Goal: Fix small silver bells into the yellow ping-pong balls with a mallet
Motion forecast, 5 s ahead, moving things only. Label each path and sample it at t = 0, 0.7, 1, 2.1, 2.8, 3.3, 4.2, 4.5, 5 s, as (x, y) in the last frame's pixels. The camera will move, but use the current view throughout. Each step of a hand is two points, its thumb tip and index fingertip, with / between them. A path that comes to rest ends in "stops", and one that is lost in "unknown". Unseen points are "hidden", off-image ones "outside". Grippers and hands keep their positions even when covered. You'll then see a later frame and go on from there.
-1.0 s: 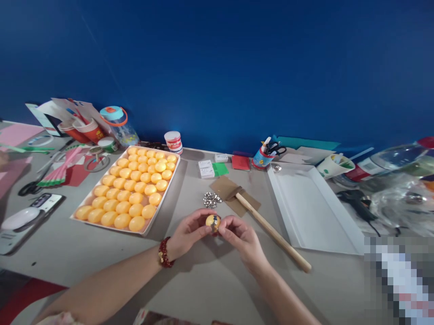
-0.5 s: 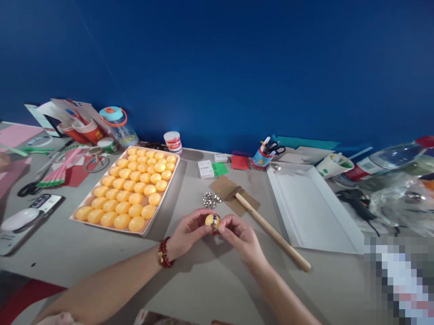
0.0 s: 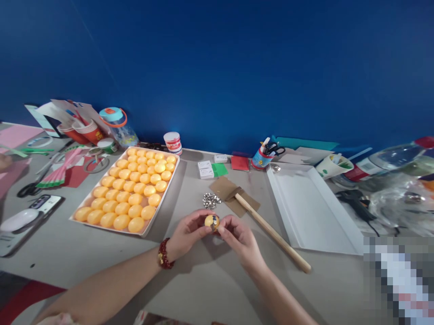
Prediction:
yellow ping-pong ball with silver studs: (212, 223) (212, 223) (212, 223) (209, 220) (200, 212) (200, 211) (200, 210) (199, 213) (200, 219)
wooden-handled mallet: (266, 227) (266, 227) (266, 227) (266, 227) (247, 232) (245, 232) (253, 225) (256, 221) (262, 223)
left hand: (249, 230)/(252, 216) (250, 229)/(252, 215) (250, 230)/(252, 216) (245, 224)/(249, 212) (240, 214)/(241, 203) (240, 215)/(241, 203) (237, 215)/(240, 202) (237, 215)/(241, 205) (239, 224)/(246, 212)
right hand: (258, 227)/(259, 232) (258, 227)/(259, 232) (258, 226)/(259, 232) (277, 215)/(277, 217) (277, 225)/(273, 223) (274, 227)/(269, 225) (282, 219)/(279, 215) (285, 213)/(282, 208) (288, 209)/(287, 206)

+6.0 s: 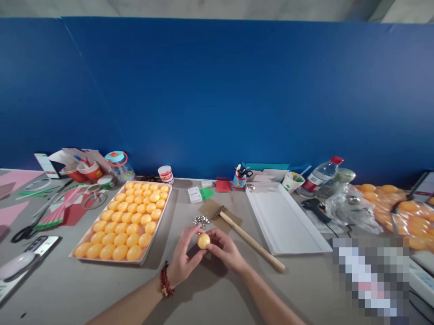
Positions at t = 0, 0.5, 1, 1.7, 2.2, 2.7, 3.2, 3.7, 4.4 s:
left hand: (240, 251)/(238, 229) (240, 252)/(238, 229) (239, 250)/(240, 235) (243, 255)/(245, 240) (242, 257)/(243, 236) (243, 259)/(244, 236) (241, 253)/(245, 238) (238, 253)/(238, 228) (241, 253)/(246, 237)

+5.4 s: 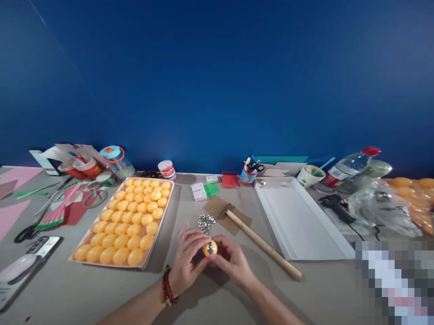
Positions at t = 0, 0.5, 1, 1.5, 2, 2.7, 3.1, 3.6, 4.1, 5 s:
right hand: (249, 258)/(247, 247) (249, 260)/(249, 249) (252, 261)/(248, 246) (257, 248)/(252, 244) (256, 250)/(251, 246) (253, 250)/(249, 250) (253, 252)/(248, 251) (254, 250)/(250, 250) (253, 253)/(247, 249) (252, 255)/(249, 248)

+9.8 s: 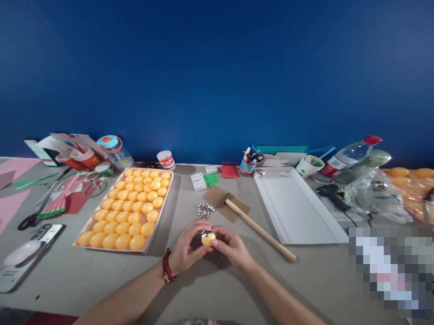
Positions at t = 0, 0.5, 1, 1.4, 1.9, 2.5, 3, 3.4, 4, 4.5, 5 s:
yellow ping-pong ball with silver studs: (208, 237) (209, 237) (202, 226) (197, 221) (195, 220) stops
wooden-handled mallet: (254, 225) (254, 225) (254, 226) (252, 223) (232, 231) (231, 231) (233, 228) (229, 227) (232, 225) (231, 227) (245, 220)
left hand: (248, 249)/(249, 231) (247, 247)/(251, 228) (239, 235)/(240, 218) (237, 229)/(236, 213) (236, 223)/(236, 211) (236, 224)/(236, 210) (232, 222)/(234, 211) stops
right hand: (250, 243)/(246, 238) (251, 239)/(242, 234) (273, 218)/(272, 211) (281, 213)/(277, 212) (263, 227)/(264, 228) (262, 228)/(263, 228) (264, 227)/(265, 227) (263, 228)/(264, 228) (264, 227)/(264, 226) (263, 227)/(264, 227) (273, 218)/(274, 217)

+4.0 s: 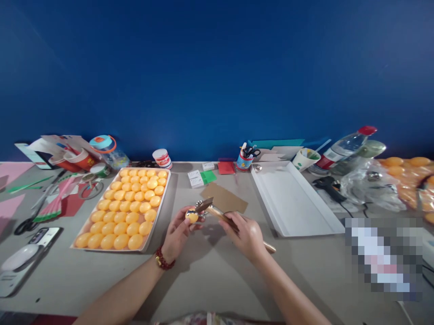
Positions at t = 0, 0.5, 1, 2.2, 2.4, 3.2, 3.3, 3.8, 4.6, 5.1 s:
yellow ping-pong ball with silver studs: (192, 216) (192, 217) (192, 217) (203, 239) (204, 239) (205, 238) (204, 237) (205, 236) (205, 238) (204, 241)
wooden-handled mallet: (229, 222) (228, 224) (242, 217) (250, 222) stops
left hand: (227, 219)/(232, 210) (227, 219)/(232, 211) (229, 220)/(232, 211) (246, 247)/(246, 228) (246, 247)/(247, 229) (246, 247)/(248, 227) (245, 245)/(248, 227) (243, 244)/(246, 227) (243, 246)/(245, 229) (244, 251)/(247, 232)
right hand: (261, 222)/(262, 222) (260, 223)/(261, 223) (270, 213)/(271, 212) (248, 232)/(241, 237) (247, 236)/(241, 235) (247, 232)/(241, 236) (247, 231)/(241, 236) (250, 233)/(244, 232) (249, 234)/(246, 232) (248, 235)/(241, 235)

